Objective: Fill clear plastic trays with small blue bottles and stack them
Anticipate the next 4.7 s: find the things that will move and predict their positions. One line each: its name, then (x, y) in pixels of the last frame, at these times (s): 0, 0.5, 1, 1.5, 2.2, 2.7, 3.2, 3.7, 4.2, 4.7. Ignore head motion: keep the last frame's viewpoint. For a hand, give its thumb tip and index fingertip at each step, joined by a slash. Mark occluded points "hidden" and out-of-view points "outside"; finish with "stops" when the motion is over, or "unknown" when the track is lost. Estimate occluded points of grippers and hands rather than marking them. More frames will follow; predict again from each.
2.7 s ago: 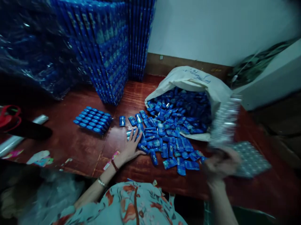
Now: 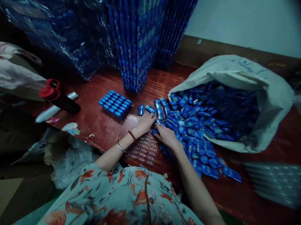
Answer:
small blue bottle: hidden (150, 116) (136, 131) (140, 135) (142, 133) (143, 131) stops
small blue bottle: hidden (162, 132) (151, 136) stops
small blue bottle: hidden hidden (148, 117) (148, 117) (148, 117) (150, 116) (130, 125) (138, 141) (140, 139) (142, 137)
small blue bottle: hidden hidden hidden hidden hidden hidden (165, 142) (149, 141) (150, 139) (152, 137)
left hand: (152, 122)/(157, 120) (147, 119)/(148, 115) (136, 135)/(135, 129) (134, 138)/(137, 135) (139, 135)/(142, 135) (152, 118)/(152, 112) (132, 126)/(129, 122) (133, 143)/(140, 139) (139, 144)/(144, 142) (137, 137)/(142, 130)
right hand: (155, 133)/(154, 127) (164, 131)/(166, 125) (154, 140)/(151, 135) (153, 140)/(149, 136) (149, 140)/(145, 135) (159, 126)/(159, 122) (165, 147)/(165, 143) (152, 147)/(147, 144) (148, 145)/(144, 142) (155, 146)/(153, 137)

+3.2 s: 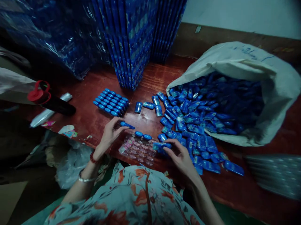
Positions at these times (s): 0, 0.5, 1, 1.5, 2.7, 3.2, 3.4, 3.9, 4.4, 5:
small blue bottle: (127, 126) (136, 142) (138, 140) (140, 137) (136, 136) stops
small blue bottle: (162, 145) (146, 143) (147, 141) (147, 139) (147, 133) stops
small blue bottle: (138, 108) (138, 108) (138, 108) (138, 108) (127, 140) (135, 144) (138, 142) (137, 138) stops
small blue bottle: hidden hidden hidden hidden (155, 147) (146, 145) (146, 143) (147, 138) stops
small blue bottle: (148, 106) (148, 106) (148, 106) (148, 106) (148, 106) (148, 106) (148, 106) (148, 106) (141, 121) (129, 145)
left hand: (129, 126)/(126, 121) (131, 143)/(139, 138) (137, 143)/(143, 141) (135, 136)/(140, 129) (128, 140)/(128, 135) (132, 148)/(139, 143) (136, 148)/(142, 143) (135, 130)/(140, 126) (151, 105)/(155, 103) (128, 145)/(126, 142)
right hand: (164, 146)/(164, 142) (151, 146)/(146, 143) (147, 144)/(143, 141) (154, 144)/(152, 135) (153, 148)/(154, 141) (152, 149)/(146, 145) (147, 146)/(143, 144) (155, 142)/(153, 134) (164, 133)/(165, 128) (156, 147)/(151, 140)

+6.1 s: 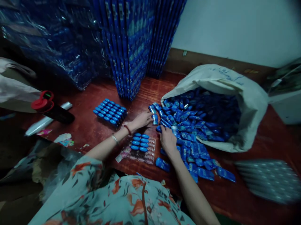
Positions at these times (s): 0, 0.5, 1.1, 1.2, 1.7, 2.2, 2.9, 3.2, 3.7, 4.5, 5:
small blue bottle: (155, 119) (147, 117) (131, 152) (134, 153) (138, 150) (143, 146) stops
small blue bottle: (160, 129) (168, 131) (142, 154) (141, 154) (144, 152) (151, 147) stops
small blue bottle: hidden hidden hidden hidden hidden hidden hidden (127, 143) (128, 153) (140, 154) (140, 151)
small blue bottle: hidden hidden hidden hidden (165, 147) (165, 147) (165, 145) (165, 139) (155, 158) (148, 154) (151, 152)
left hand: (152, 120)/(153, 118) (149, 120)/(150, 115) (125, 155)/(132, 151) (128, 156)/(135, 151) (134, 153)/(141, 149) (151, 131)/(153, 131) (161, 124)/(163, 121) (124, 141)/(126, 138) (126, 156)/(129, 153) (138, 159)/(145, 154) (137, 157)/(145, 151)
right hand: (161, 132)/(161, 126) (164, 134)/(166, 126) (149, 160)/(141, 155) (147, 158)/(140, 154) (144, 155)/(141, 146) (168, 147)/(167, 147) (165, 152)/(161, 143) (166, 145)/(164, 136) (158, 161)/(159, 156) (150, 157)/(146, 152) (177, 149)/(173, 144)

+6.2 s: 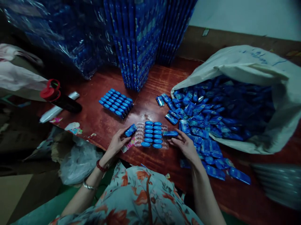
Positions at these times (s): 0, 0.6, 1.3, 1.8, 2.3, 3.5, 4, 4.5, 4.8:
small blue bottle: (130, 131) (139, 124) (143, 120) hidden hidden (144, 120) stops
small blue bottle: (170, 134) (167, 127) stops
small blue bottle: hidden hidden hidden (172, 118) (193, 119) (167, 131) stops
left hand: (132, 136)/(131, 126) (135, 124)/(138, 121) (141, 122)/(146, 120) (155, 115)/(157, 115) (171, 117)/(175, 118) (136, 128)/(141, 127) (140, 128)/(142, 128) (142, 128)/(143, 129) (140, 125)/(146, 123)
right hand: (172, 137)/(173, 129) (172, 129)/(167, 124) (169, 126)/(164, 124) (175, 115)/(175, 111) (199, 118)/(203, 112) (173, 133)/(164, 131) (169, 133)/(164, 129) (169, 132)/(163, 129) (173, 124)/(169, 123)

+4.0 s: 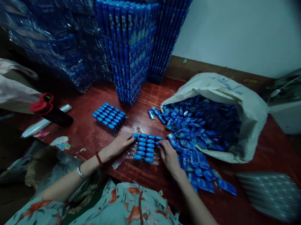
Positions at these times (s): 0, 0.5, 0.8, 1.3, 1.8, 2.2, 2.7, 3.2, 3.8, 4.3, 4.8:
small blue bottle: (151, 114) (151, 114) (151, 114) (152, 113) (126, 126) (122, 149) (132, 143) (135, 140) stops
small blue bottle: hidden hidden hidden hidden (164, 128) (168, 130) (174, 133) (160, 150) (157, 149) stops
small blue bottle: hidden hidden hidden hidden (157, 111) (157, 111) (157, 111) (157, 111) (158, 110) (153, 111) (125, 142)
left hand: (132, 142)/(134, 142) (134, 141)/(135, 142) (133, 138)/(138, 136) (152, 118)/(152, 112) (125, 126)/(125, 124) (120, 150)/(121, 144) (128, 145)/(134, 143) (135, 145)/(137, 146) (155, 114)/(157, 114) (154, 114)/(154, 112) (122, 142)/(121, 134)
right hand: (160, 145)/(156, 142) (160, 145)/(155, 142) (163, 137)/(160, 136) (156, 117)/(155, 115) (166, 124)/(166, 123) (164, 127)/(161, 124) (168, 135)/(170, 132) (165, 154)/(162, 149) (161, 152)/(155, 150) (173, 154)/(169, 146) (173, 159)/(166, 150)

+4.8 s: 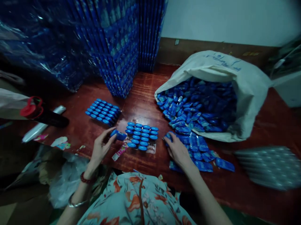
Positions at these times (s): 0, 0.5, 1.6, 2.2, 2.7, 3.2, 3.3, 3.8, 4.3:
small blue bottle: (119, 135) (123, 135) (126, 138) stops
small blue bottle: (168, 137) (162, 147) (151, 143) stops
small blue bottle: hidden hidden hidden (171, 146) (146, 145) (115, 144) (112, 142) (120, 141) (124, 143)
small blue bottle: hidden (168, 135) (168, 135) (168, 135) (165, 137) (164, 138) (167, 140) (171, 137) (164, 128)
left hand: (116, 135)/(115, 128) (121, 137)/(123, 133) (125, 141)/(131, 138) (172, 155)/(176, 149) (162, 159)/(172, 157) (113, 141)/(110, 137) (110, 141)/(107, 137) (117, 143)/(122, 138) (118, 149)/(126, 145)
right hand: (170, 146)/(162, 138) (163, 146)/(164, 141) (154, 147)/(148, 140) (177, 135)/(173, 132) (166, 138)/(169, 133) (166, 140)/(167, 135) (170, 140)/(170, 138) (167, 138)/(173, 136) (164, 130)/(164, 124)

